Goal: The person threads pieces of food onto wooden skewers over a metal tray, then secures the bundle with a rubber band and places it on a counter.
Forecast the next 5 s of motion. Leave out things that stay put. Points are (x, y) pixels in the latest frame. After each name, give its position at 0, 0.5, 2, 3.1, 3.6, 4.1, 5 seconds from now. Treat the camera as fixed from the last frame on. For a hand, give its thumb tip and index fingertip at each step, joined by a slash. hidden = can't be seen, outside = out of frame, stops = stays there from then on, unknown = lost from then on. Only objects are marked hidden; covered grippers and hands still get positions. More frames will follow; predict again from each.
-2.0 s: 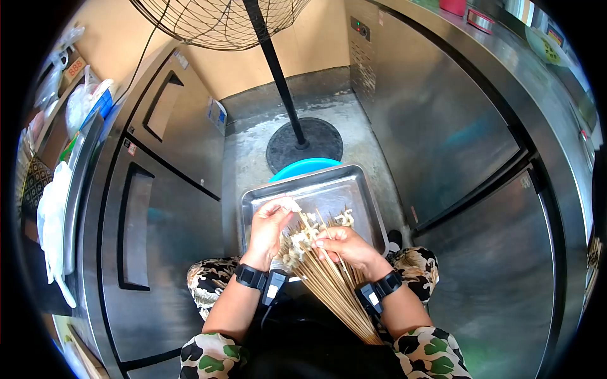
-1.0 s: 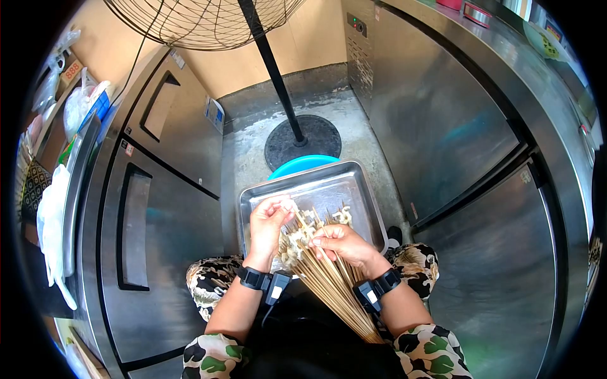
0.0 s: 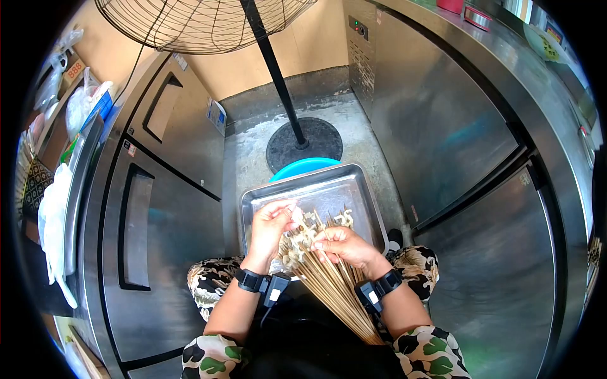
large bundle of food-tipped skewers: (332, 282) (333, 284) (332, 285) (251, 232) (251, 244) (262, 255) (256, 252)
pale strip of food: (296, 215) (308, 229) hidden hidden hidden hidden hidden
left hand: (292, 208)/(295, 202) (304, 223)/(307, 221) (322, 297)/(336, 293) (259, 241)/(269, 237) (262, 245)/(267, 246) (267, 257)/(272, 253) (258, 258)/(270, 259)
right hand: (316, 244)/(313, 249) (318, 243)/(316, 247) (353, 282)/(348, 286) (266, 250)/(269, 247) (263, 278)/(262, 280) (274, 285)/(274, 289) (376, 330)/(381, 322)

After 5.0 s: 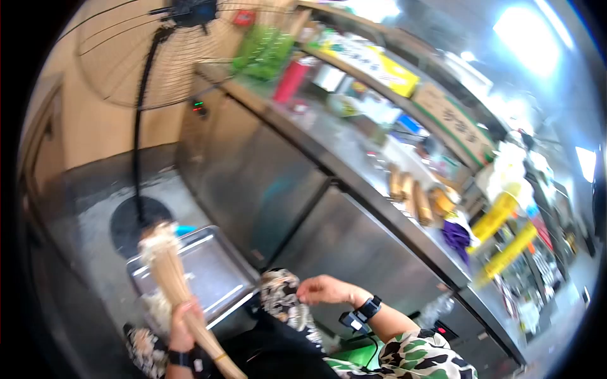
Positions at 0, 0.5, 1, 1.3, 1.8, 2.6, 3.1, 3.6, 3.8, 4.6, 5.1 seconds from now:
large bundle of food-tipped skewers: (182, 301) (176, 297) (180, 301) (179, 301) (183, 310) (179, 308) (177, 308) (178, 309) (177, 309) (175, 305) (189, 285)
single wooden skewer: hidden hidden hidden hidden hidden (271, 258) (201, 231) (182, 233) (171, 246) (179, 269) (185, 242)
left hand: (188, 304)/(195, 303) (183, 303)/(188, 299) (182, 302)/(188, 302) (181, 302)/(188, 303) (184, 304)/(191, 301) (182, 303)/(187, 297) (182, 309)/(191, 299) (184, 308)/(193, 299) (182, 307)/(191, 299) (183, 308)/(183, 294) (201, 287)/(200, 277)
right hand: (302, 299)/(299, 298) (414, 207)/(417, 207) (405, 215)/(405, 209) (422, 199)/(422, 194) (474, 178)/(470, 166) (268, 262)/(266, 257) (194, 240)/(191, 245) (174, 270)/(176, 273) (177, 291)/(182, 294) (192, 299)/(195, 297) (187, 255)/(189, 256)

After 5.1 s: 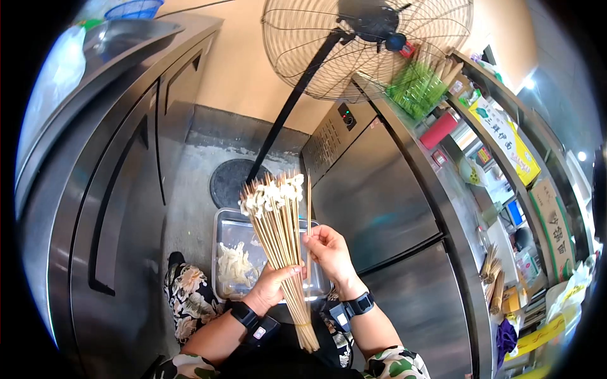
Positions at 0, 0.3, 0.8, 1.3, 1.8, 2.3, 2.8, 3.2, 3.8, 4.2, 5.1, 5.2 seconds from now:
large bundle of food-tipped skewers: (286, 262) (313, 283) (317, 289) (327, 289) (325, 294) stops
single wooden skewer: (309, 226) (325, 259) (325, 274) (324, 276) (324, 277) (323, 279) (322, 279) (321, 281) (321, 280) hidden hidden hidden
pale strip of food: hidden hidden hidden hidden hidden hidden hidden hidden hidden (240, 248) (251, 252) (261, 243)
left hand: (297, 269)/(300, 260) (320, 283)/(322, 280) (310, 297)/(306, 300) (315, 232)/(316, 226) (319, 239)/(319, 231) (235, 255)/(237, 255) (245, 267)/(247, 257) (240, 288)/(238, 273) (249, 267)/(247, 261) (240, 256)/(240, 253) (253, 257)/(254, 251) (263, 249)/(264, 243)
right hand: (304, 237)/(305, 239) (322, 253)/(321, 247) (322, 258)/(322, 258) (322, 258)/(324, 260) (321, 257)/(323, 258) (319, 259)/(320, 263) (318, 259)/(318, 263) (317, 260)/(319, 262) (316, 260)/(317, 263) (316, 260)/(318, 264) (314, 263)/(316, 268) (315, 264)/(317, 269)

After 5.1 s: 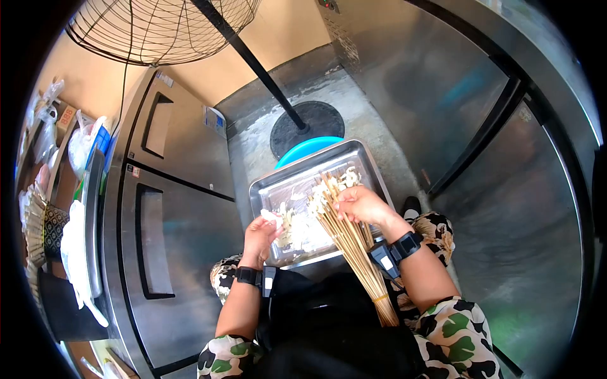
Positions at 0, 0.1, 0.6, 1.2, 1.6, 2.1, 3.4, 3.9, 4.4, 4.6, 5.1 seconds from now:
large bundle of food-tipped skewers: (357, 248) (356, 248) (357, 246) (354, 248) (349, 248) (353, 249) (353, 249) (358, 252) (349, 252) (354, 246) (376, 204)
pale strip of food: (270, 218) (272, 206) (306, 163) (314, 168) (304, 165) (311, 176) (326, 194) (328, 191) hidden hidden hidden
left hand: (274, 221)/(276, 215) (276, 211)/(277, 203) (306, 167)/(310, 161) (312, 175)/(318, 167) (305, 176)/(306, 167) (308, 172)/(313, 167) (323, 192)/(322, 178) (335, 194)/(324, 186) (252, 229)/(254, 224) (236, 224)/(239, 218) (233, 223)/(234, 216)
right hand: (335, 206)/(338, 212) (334, 206)/(338, 213) (332, 205)/(330, 212) (330, 208)/(330, 213) (328, 209)/(326, 214) (329, 210)/(329, 216) (333, 209)/(331, 215) (337, 210)/(341, 214) (344, 286)/(357, 251) (358, 290)/(371, 250) (365, 319)/(378, 267)

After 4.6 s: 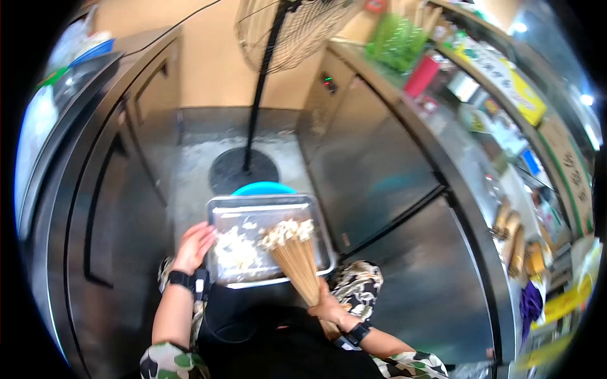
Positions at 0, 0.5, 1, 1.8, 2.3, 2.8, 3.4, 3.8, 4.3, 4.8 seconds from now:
large bundle of food-tipped skewers: (303, 275) (370, 228) (488, 168) (478, 172) stops
small bundle of bare skewers: (501, 218) (501, 218) (501, 218) (501, 218) (503, 216) (520, 215) (514, 241) (293, 266) (252, 286) (270, 300)
left hand: (204, 229)/(206, 224) (203, 226)/(203, 221) (190, 231)/(190, 227) (194, 230)/(195, 225) (195, 233)/(197, 229) (195, 231)/(196, 226) (195, 231)/(196, 225) (198, 226)/(214, 219) (212, 237)/(218, 238) (219, 268)/(225, 261)
right hand: (309, 309)/(321, 277) (371, 292)/(383, 254) (479, 180)/(482, 180) (524, 241)/(523, 242) (501, 217)/(506, 221) (525, 224)/(523, 225) (513, 240)/(507, 225) (293, 296)/(292, 297) (228, 285)/(230, 278) (249, 296)/(247, 299)

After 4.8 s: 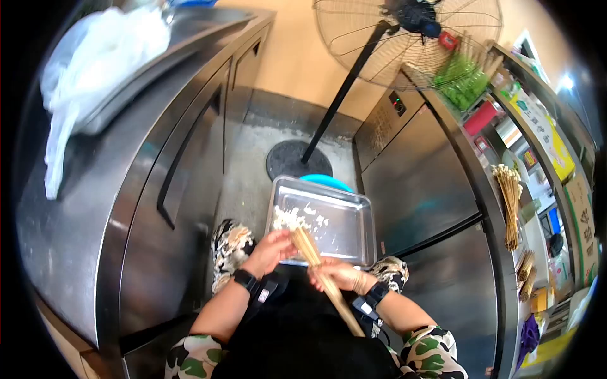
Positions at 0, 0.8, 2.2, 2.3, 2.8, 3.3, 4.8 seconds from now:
small bundle of bare skewers: (324, 279) (341, 272) (353, 269) (354, 269) (361, 259) (364, 255) (372, 248)
pile of pale food strips: (289, 220) (289, 220) (289, 220) (289, 220) (289, 220) (300, 236) (300, 255)
left hand: (289, 238)/(294, 234) (315, 239)/(312, 233) (332, 240)/(330, 232) (330, 239)/(329, 231) (299, 234)/(301, 228) (302, 225)/(304, 215) (312, 245)/(314, 242)
right hand: (314, 269)/(309, 272) (331, 249)/(323, 245) (339, 251)/(337, 250) (341, 252)/(338, 251) (350, 240)/(346, 240) (351, 235)/(348, 234) (361, 227)/(358, 224)

